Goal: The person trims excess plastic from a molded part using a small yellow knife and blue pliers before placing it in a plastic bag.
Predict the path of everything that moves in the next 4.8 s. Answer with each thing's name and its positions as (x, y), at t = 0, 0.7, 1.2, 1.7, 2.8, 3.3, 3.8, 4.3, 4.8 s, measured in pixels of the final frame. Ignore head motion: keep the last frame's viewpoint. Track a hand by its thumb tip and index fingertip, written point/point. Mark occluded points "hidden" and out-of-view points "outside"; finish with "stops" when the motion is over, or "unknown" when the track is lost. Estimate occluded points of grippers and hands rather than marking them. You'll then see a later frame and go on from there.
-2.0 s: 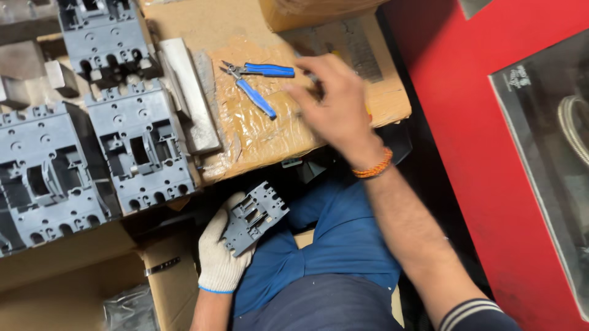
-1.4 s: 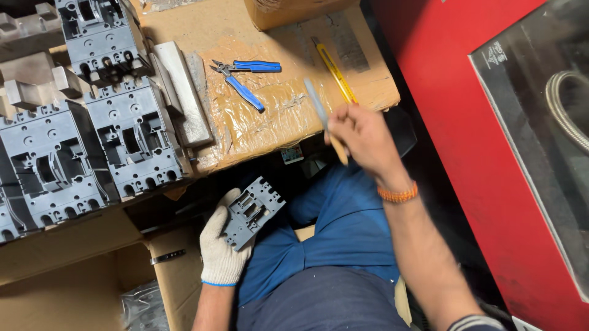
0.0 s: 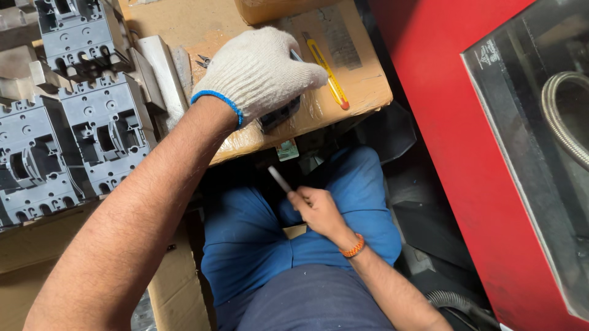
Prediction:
small gray molded plastic part: (283, 106) (272, 120) (270, 119) (272, 117) (284, 114) (289, 103) (299, 97) (277, 116) (267, 119)
metal file with wooden handle: (285, 187) (288, 126) hidden hidden (277, 198) (276, 195) (275, 196) (274, 195) (282, 186)
left hand: (318, 76)/(290, 72) (319, 80)/(286, 84) (314, 83)/(285, 88) (313, 87)/(286, 94) (311, 82)/(277, 54) (295, 101)/(278, 65) (296, 107)/(303, 85) (299, 97)/(274, 72) (303, 91)/(280, 86)
right hand: (290, 194)/(295, 209) (291, 125)/(298, 149) (289, 122)/(293, 146) (291, 126)/(291, 148) (280, 201)/(288, 210) (280, 198)/(286, 207) (279, 198)/(285, 207) (279, 199)/(287, 209) (285, 195)/(291, 205)

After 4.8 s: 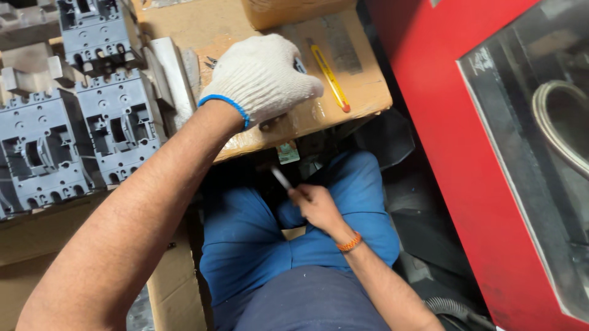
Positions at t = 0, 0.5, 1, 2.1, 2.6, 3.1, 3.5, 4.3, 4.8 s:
small gray molded plastic part: (276, 118) (293, 66) (293, 64) (292, 62) (291, 64) (290, 61) (271, 113) (289, 150) (247, 222)
metal file with wooden handle: (287, 186) (296, 137) (291, 124) (293, 133) (293, 135) (292, 134) (290, 127) (289, 195) (301, 185)
left hand: (311, 91)/(289, 87) (311, 85)/(286, 79) (311, 82)/(285, 85) (304, 87)/(283, 86) (305, 88)/(286, 85) (303, 86)/(283, 83) (301, 87)/(283, 91) (309, 150)/(294, 120) (220, 207)/(233, 202)
right hand: (290, 195)/(295, 206) (301, 148)/(305, 170) (294, 130)/(299, 154) (298, 139)/(301, 164) (298, 142)/(302, 167) (298, 142)/(302, 167) (295, 141)/(300, 163) (293, 199)/(298, 212) (302, 194)/(298, 202)

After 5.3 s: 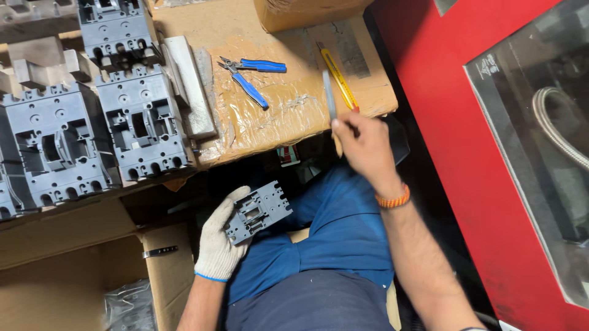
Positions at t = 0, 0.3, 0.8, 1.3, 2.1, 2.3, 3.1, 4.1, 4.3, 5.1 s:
small gray molded plastic part: (258, 212) (256, 211) (259, 209) (262, 212) (293, 236) (260, 219) (251, 220) (250, 214) stops
metal file with wooden handle: (332, 110) (307, 66) (310, 79) stops
yellow utility knife: (340, 79) (340, 79) (327, 66) (347, 187) (335, 215) (332, 220) (322, 232) (306, 223) (304, 233) (300, 234)
left hand: (227, 201)/(244, 192) (227, 200)/(243, 191) (231, 197)/(246, 188) (235, 198)/(249, 185) (308, 262)/(294, 210) (275, 238)/(277, 203) (252, 229)/(265, 204) (249, 217)/(252, 196) stops
right hand: (335, 122)/(337, 121) (311, 79)/(320, 79) (327, 69)/(341, 69) (332, 191)/(336, 196) (321, 223)/(316, 220) (322, 225)/(313, 222) (312, 229)/(304, 221) (298, 223)/(300, 215) (300, 231)/(298, 225) (294, 235)/(294, 226)

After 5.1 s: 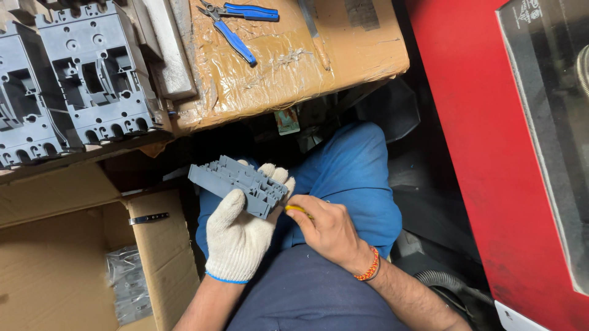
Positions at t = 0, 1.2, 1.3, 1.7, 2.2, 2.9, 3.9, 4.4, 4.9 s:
small gray molded plastic part: (239, 186) (246, 180) (247, 180) (250, 181) (246, 190) (302, 244) (300, 245) (292, 238) (297, 237)
yellow utility knife: (298, 211) (296, 247) (307, 219) (297, 220) (323, 214) (305, 204) (330, 193) (321, 194) (346, 194)
left hand: (238, 192)/(241, 164) (255, 184)/(250, 160) (256, 190)/(246, 158) (259, 189)/(252, 158) (243, 191)/(252, 163) (300, 247)/(321, 232) (299, 248)/(320, 229) (291, 236)/(312, 219) (297, 239)/(319, 226)
right hand: (290, 211)/(291, 202) (283, 261)/(279, 252) (289, 230)/(290, 220) (287, 216)/(286, 205) (312, 219)/(313, 213) (313, 208)/(303, 191) (336, 196)/(328, 183) (327, 201)/(319, 190) (325, 203)/(324, 193)

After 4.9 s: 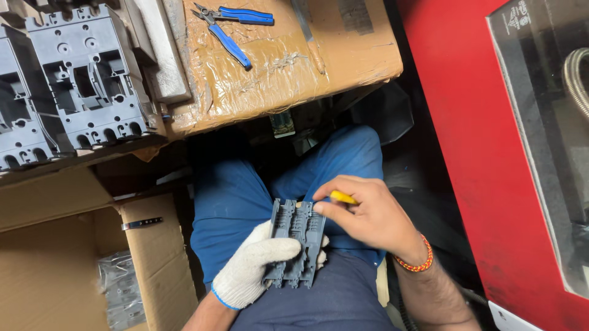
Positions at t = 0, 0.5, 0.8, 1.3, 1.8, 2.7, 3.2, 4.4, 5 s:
small gray molded plastic part: (294, 242) (280, 230) (258, 225) (266, 241) (266, 244) (271, 252) (271, 250) (242, 220) (251, 228)
yellow utility knife: (342, 198) (358, 194) (326, 208) (294, 231) (287, 236) hidden hidden (300, 244) (276, 232)
left hand: (294, 244)/(315, 230) (257, 210)/(300, 210) (239, 209)/(263, 177) (262, 210)/(284, 220) (263, 210)/(283, 219) (276, 215)/(290, 218) (278, 217)/(293, 217) (219, 240)/(236, 190) (244, 259)/(244, 233)
right hand: (321, 207)/(320, 197) (334, 194)/(336, 193) (322, 210)/(315, 198) (306, 235)/(293, 223) (304, 238)/(289, 231) (299, 241)/(291, 234) (298, 240)/(293, 235) (297, 250)/(290, 234) (288, 243)/(288, 231)

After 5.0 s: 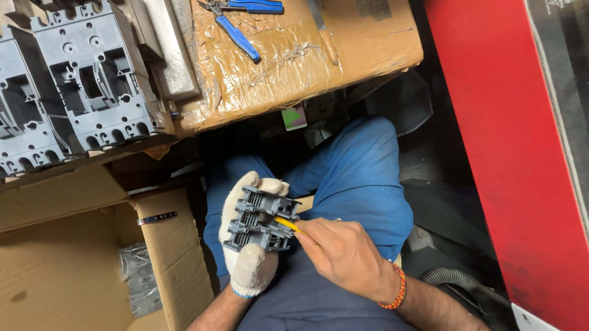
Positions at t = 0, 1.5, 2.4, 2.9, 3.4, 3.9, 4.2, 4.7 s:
small gray molded plastic part: (262, 219) (256, 206) (246, 209) (239, 207) (262, 217) (272, 229) (271, 225) (297, 221)
yellow utility knife: (288, 224) (313, 215) (382, 43) (356, 32) stops
left hand: (256, 250)/(256, 224) (203, 179)/(237, 161) (212, 176)/(257, 156) (202, 173)/(252, 151) (240, 179)/(279, 164) (266, 190)/(294, 184) (262, 186)/(293, 184) (265, 182)/(277, 187)
right hand: (300, 237)/(300, 225) (322, 226)/(316, 215) (370, 64)/(383, 27) (369, 101)/(375, 87) (315, 218)/(297, 204) (309, 237)/(284, 216) (307, 245)/(299, 210) (289, 242)/(288, 200)

